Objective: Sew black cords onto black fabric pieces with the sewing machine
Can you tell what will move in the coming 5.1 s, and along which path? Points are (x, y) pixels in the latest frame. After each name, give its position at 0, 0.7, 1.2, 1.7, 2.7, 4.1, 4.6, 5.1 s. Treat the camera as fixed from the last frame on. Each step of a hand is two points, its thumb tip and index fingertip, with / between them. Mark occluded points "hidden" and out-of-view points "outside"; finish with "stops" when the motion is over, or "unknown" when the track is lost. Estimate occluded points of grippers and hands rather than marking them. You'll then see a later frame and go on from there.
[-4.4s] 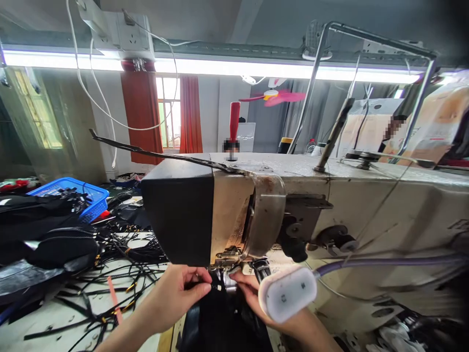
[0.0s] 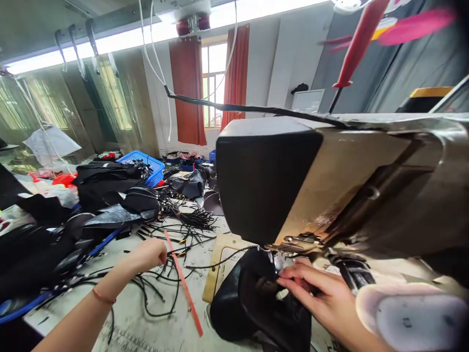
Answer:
black fabric piece: hidden (256, 301) (254, 300) (254, 303) (264, 295) (261, 287) (261, 290) (255, 303)
thin black cord: hidden hidden (180, 231) (176, 232) (261, 255) (262, 253) (258, 250) (226, 253)
left hand: (169, 260)/(161, 263) (157, 268)/(153, 267) (175, 239)/(175, 235) (171, 234)/(172, 234) (262, 262)/(264, 261) (262, 252)/(257, 265) (260, 248)/(256, 259) (152, 278)/(154, 283)

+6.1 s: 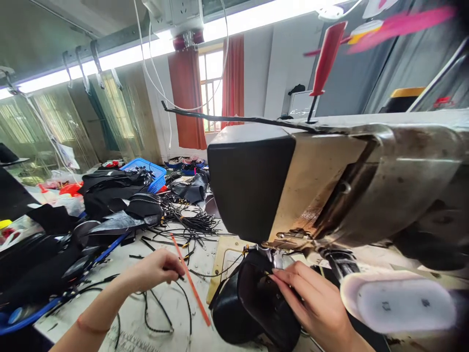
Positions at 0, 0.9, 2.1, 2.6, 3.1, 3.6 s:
black fabric piece: (253, 305) (251, 298) (253, 298) (258, 297) (265, 293) (264, 293)
short black cord: (180, 273) (217, 264) (227, 262) (255, 255) (260, 255) (255, 253)
left hand: (180, 275)/(186, 276) (221, 272)/(216, 261) (232, 266)/(229, 261) (256, 259)/(264, 263) (263, 255)/(265, 257) (260, 258)/(259, 258)

